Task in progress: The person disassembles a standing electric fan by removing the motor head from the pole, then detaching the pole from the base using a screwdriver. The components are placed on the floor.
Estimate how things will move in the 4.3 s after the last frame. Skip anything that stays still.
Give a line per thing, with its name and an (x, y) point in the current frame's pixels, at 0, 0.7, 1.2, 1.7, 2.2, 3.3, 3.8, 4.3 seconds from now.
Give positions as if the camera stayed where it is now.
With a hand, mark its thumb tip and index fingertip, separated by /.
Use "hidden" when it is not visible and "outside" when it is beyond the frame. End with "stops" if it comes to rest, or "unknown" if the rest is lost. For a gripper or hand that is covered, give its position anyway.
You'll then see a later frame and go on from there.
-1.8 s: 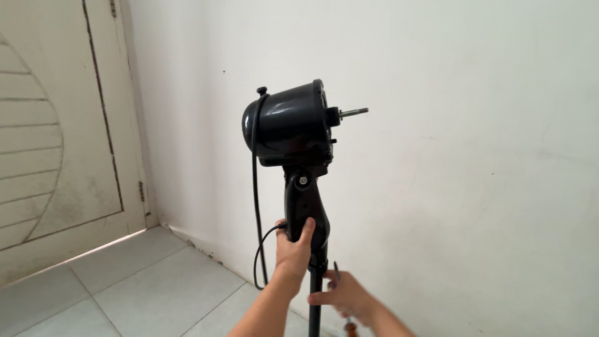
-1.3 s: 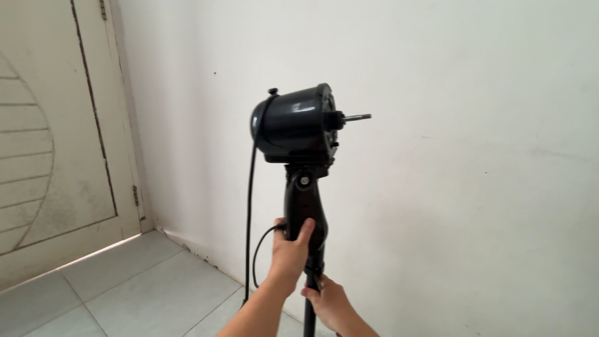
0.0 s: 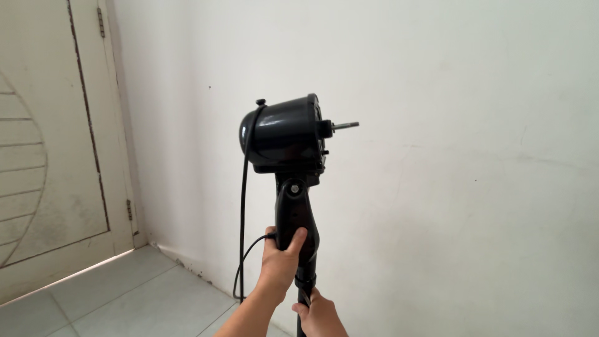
black fan motor head with cord: (290, 167) (284, 170) (286, 166) (284, 168) (282, 162) (290, 160) (233, 105) (241, 139)
orange-handled screwdriver: hidden hidden outside (328, 335) (327, 332) hidden hidden (344, 311)
left hand: (304, 231)/(292, 234) (298, 233)/(291, 238) (300, 232)/(292, 234) (294, 231)/(292, 237) (294, 231)/(292, 236) (298, 220)/(289, 228) (260, 157)/(253, 178) (266, 194)/(257, 208)
right hand: (296, 305)/(307, 290) (295, 292)/(297, 278) (293, 288)/(300, 278) (292, 297)/(300, 299) (294, 292)/(301, 299) (295, 298)/(302, 300) (294, 295)/(301, 301) (322, 253)/(321, 259)

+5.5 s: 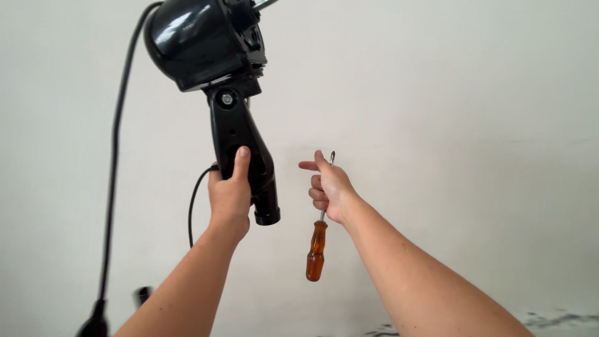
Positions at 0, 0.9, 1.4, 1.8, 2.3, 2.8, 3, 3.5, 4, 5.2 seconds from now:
black fan motor head with cord: (223, 82) (379, 146) (382, 190) (400, 259) (400, 321) outside outside outside outside outside
orange-handled screwdriver: (320, 225) (448, 221) (441, 294) outside outside outside outside outside outside outside
left hand: (245, 147)/(242, 160) (378, 191)/(374, 208) (378, 230)/(375, 250) (394, 287)/(396, 305) outside outside outside outside outside/(339, 334) (382, 329)/(385, 330)
right hand: (320, 149)/(298, 167) (418, 153)/(411, 179) (400, 219)/(402, 244) (401, 283)/(412, 301) outside outside outside outside outside outside/(383, 318)

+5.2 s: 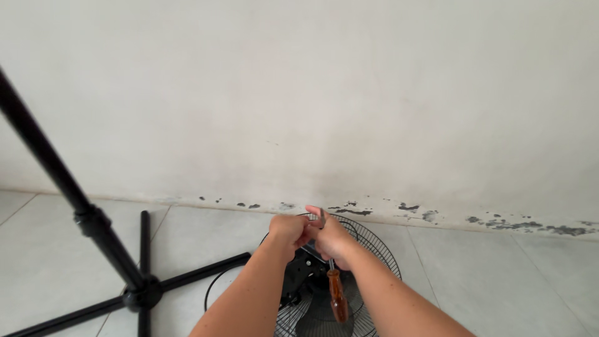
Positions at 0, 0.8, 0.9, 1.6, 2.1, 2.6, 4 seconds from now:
orange-handled screwdriver: (333, 271) (342, 283) (343, 284) (357, 282) (332, 220) (230, 182) (147, 214)
black fan stand with cross base: (94, 223) (94, 223) (94, 223) (94, 223) (94, 223) (94, 223) (63, 257)
left hand: (306, 221)/(310, 221) (303, 268)/(306, 269) (304, 276)/(305, 277) (311, 222)/(314, 223) (279, 128)/(284, 132) (54, 107)/(57, 102) (37, 160)/(17, 148)
right hand: (308, 230)/(309, 209) (334, 234)/(327, 238) (337, 237)/(329, 241) (348, 232)/(340, 237) (319, 163)/(307, 171) (184, 116)/(176, 131) (71, 180)/(78, 165)

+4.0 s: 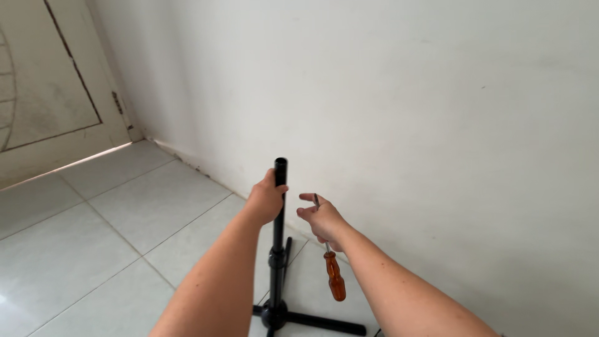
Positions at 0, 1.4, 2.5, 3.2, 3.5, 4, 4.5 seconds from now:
orange-handled screwdriver: (329, 253) (314, 266) hidden hidden hidden hidden hidden
left hand: (284, 188)/(277, 176) (292, 188)/(289, 182) (284, 187)/(281, 181) (275, 185)/(270, 180) (283, 183)/(279, 176) (296, 186)/(293, 174) (304, 183)/(302, 174)
right hand: (301, 211)/(302, 199) (286, 210)/(289, 207) (281, 209)/(281, 206) (269, 209)/(275, 203) (276, 210)/(282, 204) (290, 210)/(294, 203) (298, 210)/(300, 204)

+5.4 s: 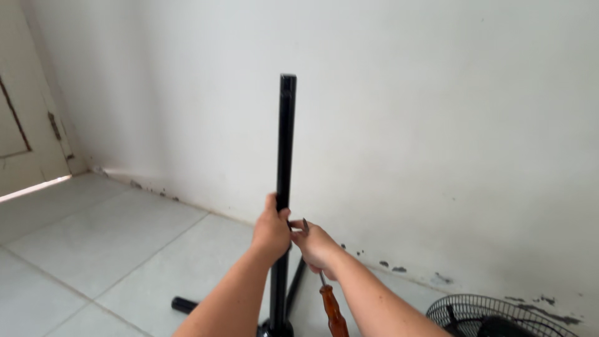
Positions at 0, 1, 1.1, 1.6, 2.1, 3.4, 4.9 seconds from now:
orange-handled screwdriver: (326, 287) (317, 335) outside (320, 315) outside outside (280, 332)
black fan stand with cross base: (282, 242) (255, 258) (260, 258) (270, 259) (266, 240) (267, 245) (269, 249)
left hand: (284, 213)/(278, 199) (255, 226)/(252, 205) (257, 226)/(255, 205) (276, 235)/(270, 220) (282, 250)/(266, 234) (283, 267)/(270, 246) (286, 271)/(274, 251)
right hand: (292, 232)/(290, 229) (294, 286)/(297, 300) (294, 290)/(299, 305) (306, 310)/(300, 307) (296, 302)/(299, 315) (310, 336)/(311, 327) (283, 331)/(292, 319)

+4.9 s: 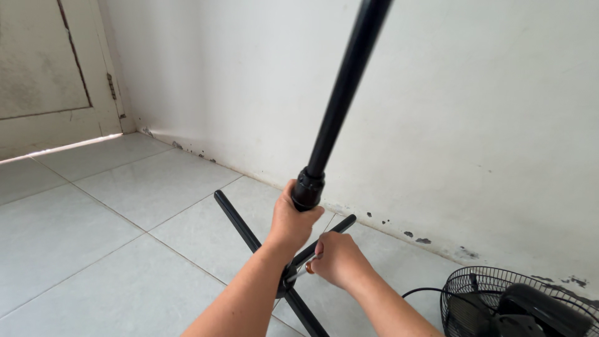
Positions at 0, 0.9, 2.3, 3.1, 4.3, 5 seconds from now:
orange-handled screwdriver: (310, 268) (313, 287) (310, 283) (310, 276) (300, 273) (307, 277)
black fan stand with cross base: (308, 190) (311, 205) stops
left hand: (322, 210)/(312, 192) (326, 228)/(314, 209) (309, 276)/(309, 268) (320, 272)/(316, 265) (308, 275)/(299, 269) (320, 281)/(306, 275)
right hand: (313, 267)/(322, 260) (318, 272)/(319, 262) (311, 279)/(314, 259) (309, 258)/(328, 251) (302, 271)/(304, 263) (309, 265)/(310, 261)

